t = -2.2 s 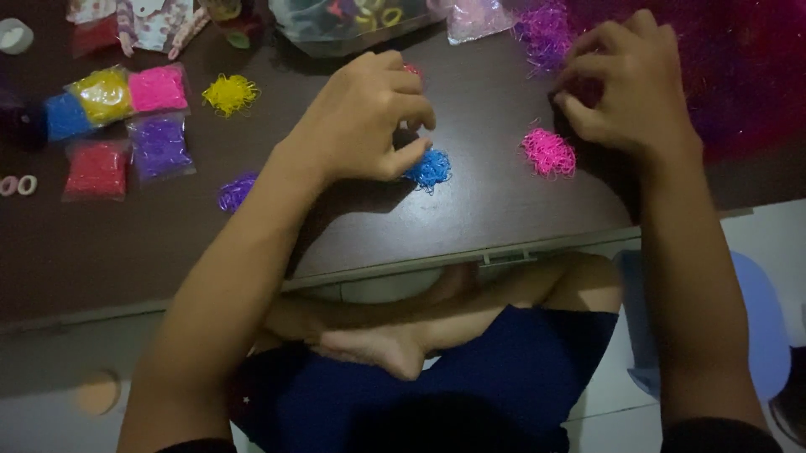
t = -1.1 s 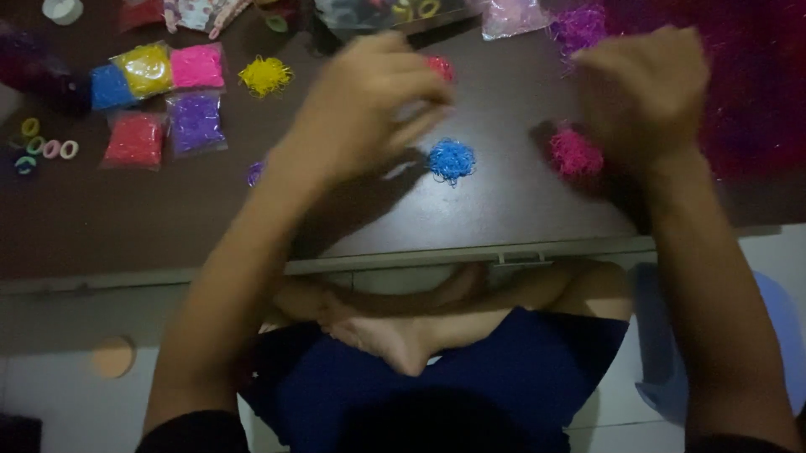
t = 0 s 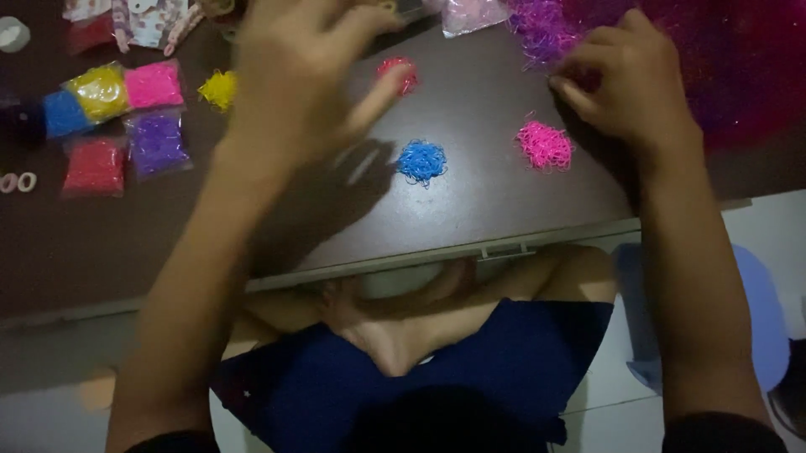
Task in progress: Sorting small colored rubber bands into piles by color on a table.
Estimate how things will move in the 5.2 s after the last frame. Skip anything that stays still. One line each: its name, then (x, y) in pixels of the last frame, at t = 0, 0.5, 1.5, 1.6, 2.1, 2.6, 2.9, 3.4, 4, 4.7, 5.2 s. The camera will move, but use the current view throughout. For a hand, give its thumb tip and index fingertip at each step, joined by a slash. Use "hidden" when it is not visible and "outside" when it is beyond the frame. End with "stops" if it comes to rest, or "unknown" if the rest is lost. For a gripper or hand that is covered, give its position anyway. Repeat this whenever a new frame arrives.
small yellow rubber band: (552, 78) (501, 95) hidden hidden hidden hidden hidden hidden hidden hidden hidden
small red rubber band: hidden hidden hidden hidden (508, 90) (491, 87) hidden hidden hidden hidden hidden
left hand: (405, 55)/(389, 24) (477, 116)/(484, 73) (223, 64)/(187, 42) (221, 62)/(195, 47) (352, 40)/(342, 22) (471, 120)/(485, 97) (417, 61)/(431, 51) (394, 47)/(390, 46) (418, 63)/(409, 65) (414, 60)/(443, 29) (444, 108)/(493, 63)
right hand: (564, 79)/(563, 66) (500, 89)/(510, 96) (593, 31)/(572, 34) (574, 43)/(566, 33) (518, 84)/(515, 80) (494, 65)/(507, 76) (518, 35)/(513, 33) (535, 46)/(529, 37) (539, 42)/(539, 36) (509, 73)/(501, 72) (496, 77)/(505, 45)

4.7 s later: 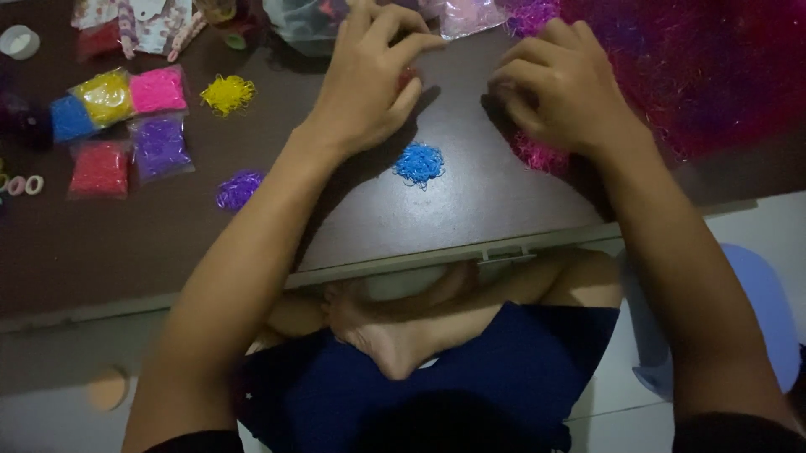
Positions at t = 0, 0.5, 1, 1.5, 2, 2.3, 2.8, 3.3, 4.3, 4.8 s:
left hand: (412, 71)/(438, 41) (442, 117)/(488, 72) (422, 85)/(448, 35) (423, 83)/(446, 44) (424, 79)/(439, 46) (420, 71)/(434, 44) (420, 72)/(434, 41) (418, 75)/(433, 42) stops
right hand: (504, 82)/(496, 81) (492, 86)/(499, 55) (573, 6)/(573, 13) (604, 26)/(581, 30) (598, 57)/(560, 51) (647, 90)/(600, 72) (620, 96)/(603, 77) (610, 95)/(607, 76) (532, 160)/(525, 120) (528, 173)/(515, 151)

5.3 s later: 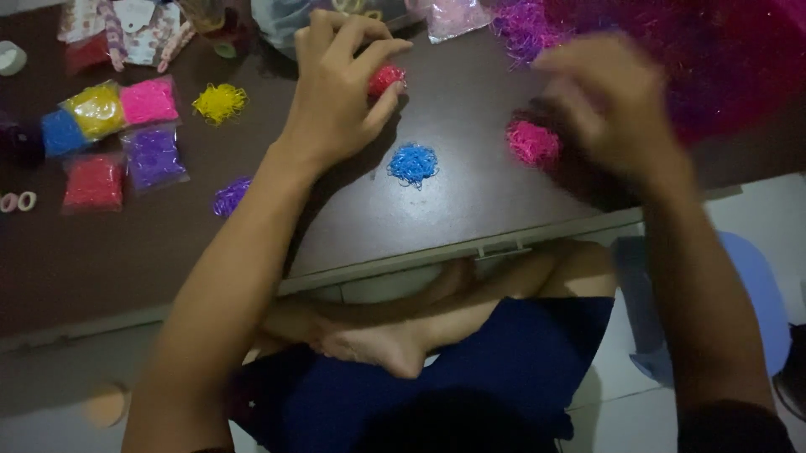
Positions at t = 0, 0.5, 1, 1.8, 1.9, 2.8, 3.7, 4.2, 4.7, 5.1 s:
small blue rubber band: hidden hidden hidden hidden hidden hidden hidden hidden (449, 116) (420, 99)
left hand: (397, 78)/(405, 43) (393, 72)/(403, 35) (393, 71)/(400, 36) (392, 73)/(399, 37) (390, 76)/(400, 38) (391, 76)/(398, 41) (392, 79)/(400, 47) (395, 93)/(404, 73) (395, 96)/(406, 75) (401, 109)/(414, 91)
right hand: (555, 85)/(543, 65) (622, 56)/(610, 31) (618, 78)/(603, 57) (602, 65)/(609, 55) (601, 67)/(608, 55) (570, 74)/(569, 69) (533, 75)/(532, 83) (517, 72)/(513, 67) (458, 116)/(460, 108) (442, 115)/(442, 112)

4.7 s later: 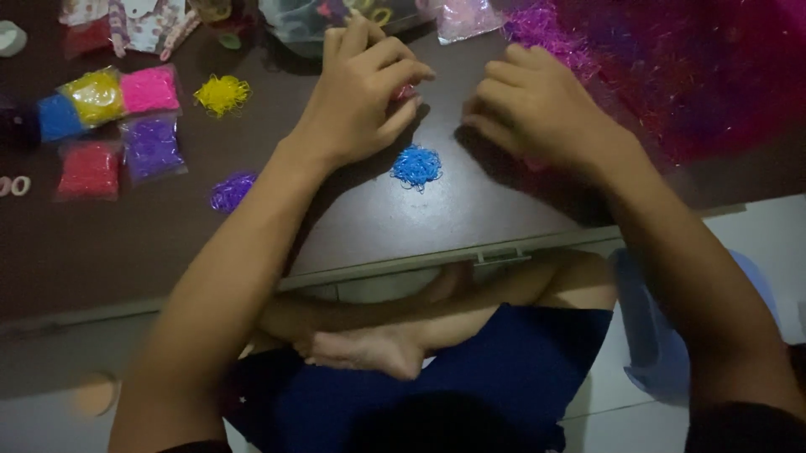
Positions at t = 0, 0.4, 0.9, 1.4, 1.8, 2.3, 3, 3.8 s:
small blue rubber band: (465, 117) (438, 99) hidden hidden hidden hidden hidden hidden
small purple rubber band: hidden hidden hidden hidden hidden hidden (541, 77) (485, 107)
left hand: (413, 95)/(426, 74) (419, 108)/(433, 91) (445, 183)/(449, 151) (447, 181)/(450, 152) (408, 61)/(401, 35) (382, 32)/(377, 5) (391, 39)/(392, 9) (447, 105)/(451, 76)
right hand: (474, 118)/(477, 110) (459, 116)/(459, 113) (506, 175)/(502, 147) (522, 153)/(524, 123) (587, 21)/(574, 9) (571, 81)/(555, 58) (552, 74)/(555, 63) (490, 91)/(497, 100)

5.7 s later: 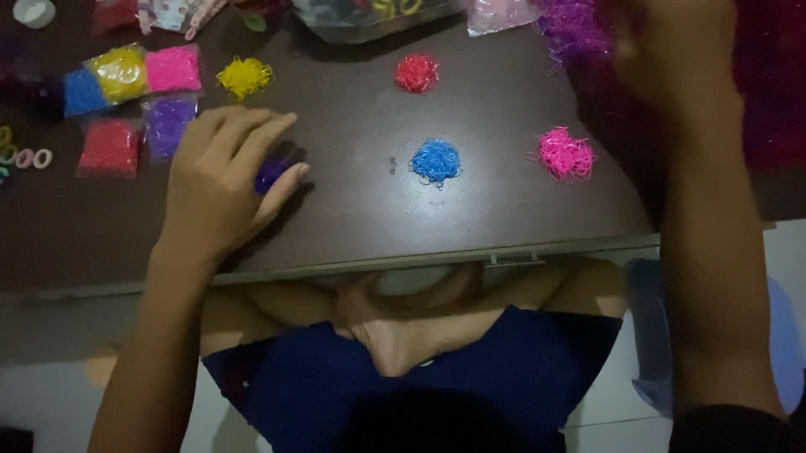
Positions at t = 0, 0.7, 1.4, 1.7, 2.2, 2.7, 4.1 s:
left hand: (300, 160)/(291, 114) (397, 46)/(401, 22) (396, 44)/(402, 21) (396, 45)/(402, 22) (396, 43)/(401, 23) stops
right hand: (624, 2)/outside (680, 82)/(639, 46) (658, 70)/(649, 46) (652, 72)/(640, 47) (641, 51)/(628, 9) (614, 23)/outside (616, 20)/(605, 6)

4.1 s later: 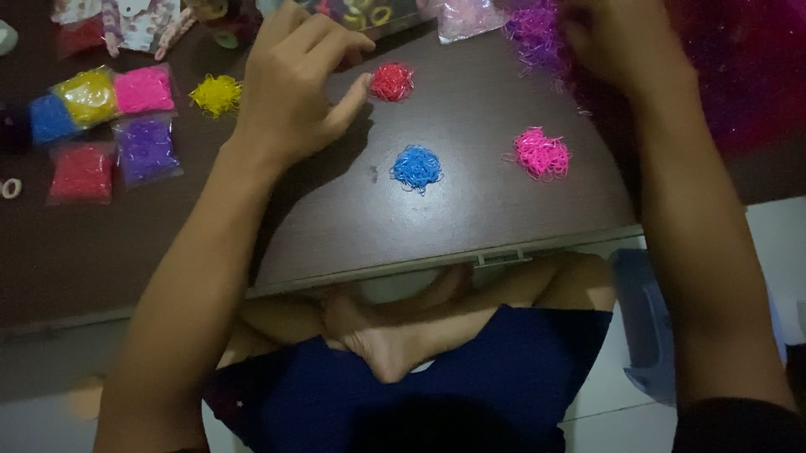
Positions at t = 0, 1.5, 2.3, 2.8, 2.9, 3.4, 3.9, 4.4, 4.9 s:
left hand: (362, 66)/(366, 47) (370, 77)/(371, 55) (202, 59)/(198, 40) (179, 49)/(201, 16) (212, 30)/(218, 9) (370, 87)/(370, 73) (392, 110)/(393, 60) (402, 122)/(400, 62) (400, 123)/(399, 61)
right hand: (574, 26)/(563, 13) (537, 30)/(542, 22) (495, 17)/(501, 23) outside outside (571, 51)/(545, 43) (611, 61)/(571, 40) (571, 66)/(567, 44) (562, 52)/(557, 43)

